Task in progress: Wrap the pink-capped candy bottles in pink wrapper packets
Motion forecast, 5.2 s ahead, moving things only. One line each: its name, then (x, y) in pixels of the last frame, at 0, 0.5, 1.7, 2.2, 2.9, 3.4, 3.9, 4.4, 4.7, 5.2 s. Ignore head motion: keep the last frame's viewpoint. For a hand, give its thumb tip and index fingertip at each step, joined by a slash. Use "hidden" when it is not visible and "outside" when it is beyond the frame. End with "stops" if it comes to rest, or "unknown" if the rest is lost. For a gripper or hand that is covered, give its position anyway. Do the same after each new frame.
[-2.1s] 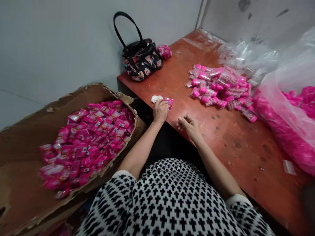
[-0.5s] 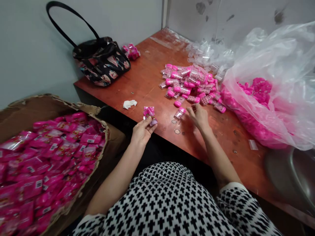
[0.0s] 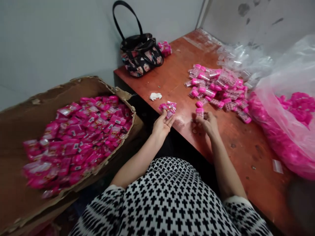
pink wrapper packet: (168, 111) (170, 114) (175, 107) (178, 111) (178, 115) (179, 115) (183, 113) (187, 114) (183, 117) hidden
pink-capped candy bottle: (199, 110) (176, 122) (177, 120) (193, 123) (195, 122) (187, 125) (186, 124) (188, 123) (184, 120) hidden
left hand: (165, 110)/(166, 111) (172, 110)/(172, 114) (177, 111)/(175, 114) (180, 112)/(179, 115) (179, 113)/(176, 114) (177, 113)/(177, 116) (188, 118)/(184, 121) (191, 121)/(188, 125) (189, 124)/(186, 128) (167, 109)/(164, 103)
right hand: (195, 118)/(199, 114) (175, 128)/(179, 123) (175, 127)/(178, 125) (195, 122)/(197, 123) (192, 125)/(197, 121) (186, 131)/(184, 134) (185, 130)/(183, 131) (187, 128)/(185, 128) (186, 127)/(188, 126) (183, 122)/(182, 124)

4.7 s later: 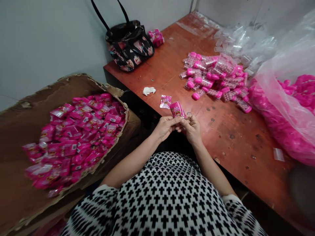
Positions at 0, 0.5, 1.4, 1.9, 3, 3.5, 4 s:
pink wrapper packet: (165, 102) (165, 102) (167, 100) (172, 106) (170, 105) (174, 103) (176, 102)
pink-capped candy bottle: (198, 94) (198, 94) (198, 94) (198, 94) (176, 116) (178, 116) (178, 115)
left hand: (183, 118)/(182, 122) (161, 103)/(158, 97) (167, 105)/(170, 102) (174, 108)/(173, 109) (170, 102)/(170, 107) (179, 108)/(176, 113) (181, 110)/(179, 113)
right hand: (181, 120)/(184, 120) (177, 116)/(177, 118) (174, 103)/(176, 104) (176, 103)/(176, 99) (178, 115)/(176, 117) (180, 117)/(178, 117) (181, 113)/(180, 115)

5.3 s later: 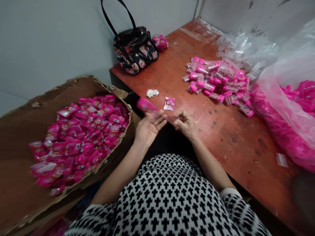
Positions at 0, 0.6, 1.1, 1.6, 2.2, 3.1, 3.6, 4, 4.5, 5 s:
pink wrapper packet: (169, 104) (169, 103) (171, 103) (178, 103) (167, 104) (174, 111) (176, 110) (178, 107) (184, 106) (185, 107)
pink-capped candy bottle: (217, 97) (217, 97) (217, 97) (217, 97) (211, 104) (203, 116) (187, 120) (183, 120) (186, 119) (186, 118)
left hand: (149, 110)/(157, 112) (171, 107)/(173, 105) (171, 106)/(171, 102) (174, 105)/(172, 104) (168, 107)/(165, 109) (171, 109)/(170, 111) (175, 107)/(174, 109) (179, 106)/(177, 111) (188, 113)/(182, 119) (189, 114)/(186, 119)
right hand: (173, 120)/(177, 118) (179, 112)/(182, 116) (178, 111)/(180, 116) (175, 101)/(180, 96) (198, 93)/(204, 91) (199, 117)/(207, 115) (187, 122)/(185, 126) (183, 121)/(180, 125) stops

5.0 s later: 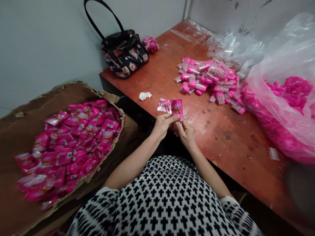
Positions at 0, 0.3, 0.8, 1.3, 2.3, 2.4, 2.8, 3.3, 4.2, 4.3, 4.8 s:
pink wrapper packet: (177, 109) (176, 109) (175, 110) (171, 113) (131, 107) (118, 107) hidden hidden hidden hidden hidden
pink-capped candy bottle: (179, 120) (177, 120) (177, 120) (174, 121) (132, 110) (117, 109) hidden hidden hidden hidden hidden
pink wrapper packet: hidden hidden hidden hidden (170, 109) (170, 109) (171, 107) (174, 110) (158, 111) (158, 111) (162, 113)
left hand: (181, 116)/(178, 120) (180, 118)/(178, 123) (177, 118)/(176, 124) (174, 118)/(173, 122) (127, 115)/(142, 113) (114, 115)/(133, 108) (172, 112)/(173, 109) unknown
right hand: (177, 123)/(175, 126) (177, 123)/(175, 127) (176, 124)/(175, 128) (172, 127)/(172, 131) (171, 123)/(173, 124) (173, 122)/(175, 125) (181, 118)/(182, 122) (174, 109)/(177, 104) (175, 94)/(173, 92) (186, 84)/(181, 81) (196, 94)/(196, 93)

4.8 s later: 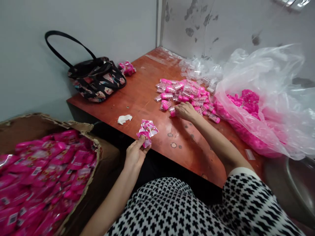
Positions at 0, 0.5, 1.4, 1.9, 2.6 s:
pink wrapper packet: (145, 138) (150, 138) (157, 132) (154, 134) (143, 143)
pink-capped candy bottle: (174, 112) (159, 145) (161, 144) (158, 140) (146, 143)
left hand: (144, 135)/(143, 139) (148, 132)/(148, 136) (162, 138)/(161, 142) (160, 140)/(161, 143) (152, 149)/(154, 152)
right hand: (177, 111)/(177, 110) (160, 149)/(162, 145) (162, 145)/(162, 145) (158, 147)/(163, 144) (152, 147)/(157, 145)

